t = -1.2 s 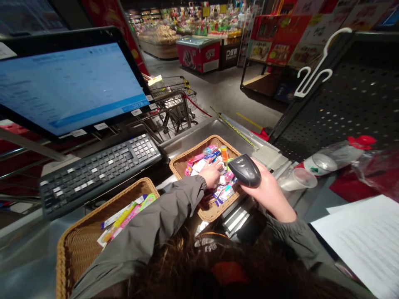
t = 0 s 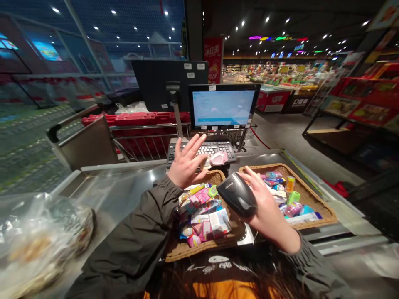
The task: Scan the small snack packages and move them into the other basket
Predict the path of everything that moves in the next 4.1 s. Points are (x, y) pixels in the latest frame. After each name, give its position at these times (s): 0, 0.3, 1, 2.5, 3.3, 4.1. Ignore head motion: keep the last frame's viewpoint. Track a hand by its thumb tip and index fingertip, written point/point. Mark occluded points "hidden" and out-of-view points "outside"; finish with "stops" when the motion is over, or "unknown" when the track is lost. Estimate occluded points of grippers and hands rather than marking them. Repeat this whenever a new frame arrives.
black handheld barcode scanner: (237, 194) (226, 200) (226, 201) (269, 202) (335, 201) (332, 197)
small pink and white snack packet: (218, 159) (209, 160) (208, 164) hidden hidden hidden
left hand: (209, 169)/(207, 159) (199, 171)/(198, 161) (200, 174)/(198, 165) (229, 199)/(226, 185) (272, 193)/(274, 190) (276, 197)/(276, 192)
right hand: (238, 204)/(232, 186) (229, 209)/(220, 190) (230, 212)/(221, 194) (267, 213)/(265, 195) (325, 207)/(332, 193) (322, 203)/(330, 189)

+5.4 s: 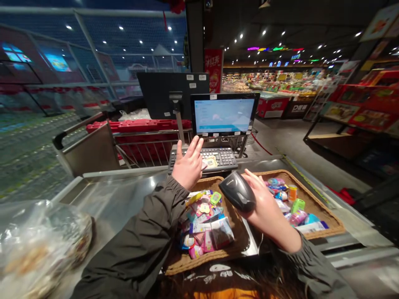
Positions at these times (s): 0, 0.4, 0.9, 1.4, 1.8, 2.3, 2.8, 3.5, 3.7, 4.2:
black handheld barcode scanner: (238, 191) (233, 194) (235, 200) (237, 201) (238, 200) (243, 202) (265, 205) (333, 206) (336, 205) (340, 204)
small yellow-green and white snack packet: (209, 162) (206, 164) (206, 165) (209, 164) (210, 171) (215, 198) hidden hidden hidden hidden
left hand: (203, 165)/(204, 162) (195, 169)/(199, 164) (195, 168)/(198, 163) (201, 167)/(201, 164) (206, 176)/(203, 173) (211, 207)/(208, 199) (234, 201)/(227, 197) (280, 221)/(276, 215) (289, 221)/(288, 219) (284, 212)/(283, 212)
right hand: (239, 203)/(232, 184) (235, 207)/(228, 189) (238, 212)/(229, 196) (240, 214)/(232, 198) (243, 214)/(235, 196) (247, 216)/(240, 203) (267, 217)/(261, 199) (325, 214)/(330, 197) (328, 212)/(332, 196) (332, 211)/(335, 195)

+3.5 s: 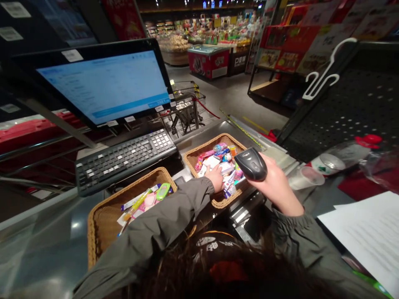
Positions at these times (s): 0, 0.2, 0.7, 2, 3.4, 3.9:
black handheld barcode scanner: (251, 164) (254, 161) (257, 157) (181, 184) (163, 204) (173, 197)
long white candy stick pack with blue ends: hidden hidden hidden (137, 159) (132, 196) (155, 211)
left hand: (225, 187)/(222, 181) (233, 181)/(232, 179) (229, 175)/(229, 174) (108, 169)/(114, 179) (107, 205)/(112, 212) (141, 219)/(140, 224)
right hand: (246, 174)/(249, 156) (249, 170)/(251, 153) (252, 167)/(254, 150) (185, 194)/(174, 176) (170, 217)/(160, 207) (177, 210)/(170, 199)

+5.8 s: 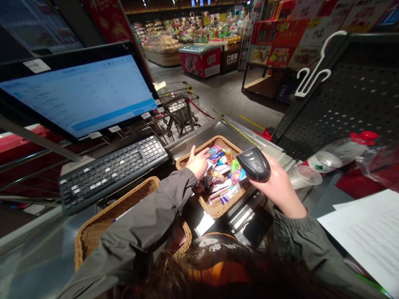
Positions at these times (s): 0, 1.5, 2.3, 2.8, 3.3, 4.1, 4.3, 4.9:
black handheld barcode scanner: (254, 164) (132, 240) (148, 232) (155, 222) (181, 199) (247, 161) stops
long yellow wrapped lollipop: hidden (94, 205) (115, 200) (131, 217) stops
left hand: (209, 164)/(214, 162) outside (12, 270)/(32, 264) (84, 244)/(93, 244) (113, 239)/(114, 228) (211, 175)/(200, 165) (212, 173)/(204, 164) (212, 176)/(204, 166)
right hand: (248, 175)/(253, 156) (143, 252)/(117, 236) (156, 247)/(140, 232) (163, 237)/(149, 224) (184, 212)/(174, 193) (241, 172)/(245, 152) (240, 169)/(244, 150) (240, 172)/(242, 150)

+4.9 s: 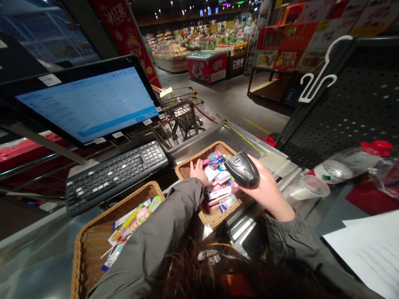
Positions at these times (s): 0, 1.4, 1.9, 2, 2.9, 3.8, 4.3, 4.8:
black handheld barcode scanner: (243, 169) (240, 176) (178, 191) (152, 202) (96, 260) (158, 227) (192, 203) (233, 177)
small white and red chocolate box: (211, 173) (208, 172) (135, 180) (109, 194) (10, 276) (131, 238) (142, 244) (142, 244)
left hand: (212, 183)/(204, 172) (208, 181)/(204, 160) (140, 195)/(128, 168) (118, 208)/(102, 180) (63, 264)/(21, 241) (141, 245)/(136, 218) (148, 237)/(145, 211) (199, 192)/(196, 181)
right hand: (236, 181)/(239, 159) (233, 187)/(235, 165) (180, 205)/(170, 186) (155, 217)/(144, 201) (104, 276)/(80, 257) (164, 242)/(152, 223) (195, 216)/(186, 197) (230, 190)/(231, 168)

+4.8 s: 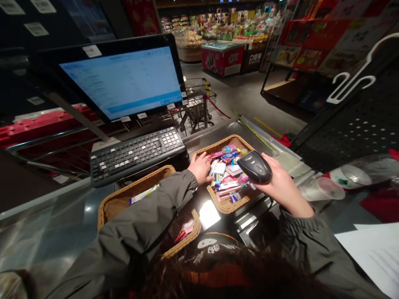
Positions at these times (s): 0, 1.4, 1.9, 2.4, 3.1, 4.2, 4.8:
black handheld barcode scanner: (254, 167) (256, 159) (253, 159) (257, 160) (215, 176) (157, 219) (174, 212)
small white and red chocolate box: (219, 168) (219, 168) (221, 167) (224, 167) (162, 160) (104, 210) (143, 218)
right hand: (250, 179)/(253, 158) (251, 169)/(255, 151) (249, 170)/(250, 151) (252, 170)/(255, 152) (214, 185)/(206, 161) (164, 232)/(148, 213) (180, 225)/(169, 210)

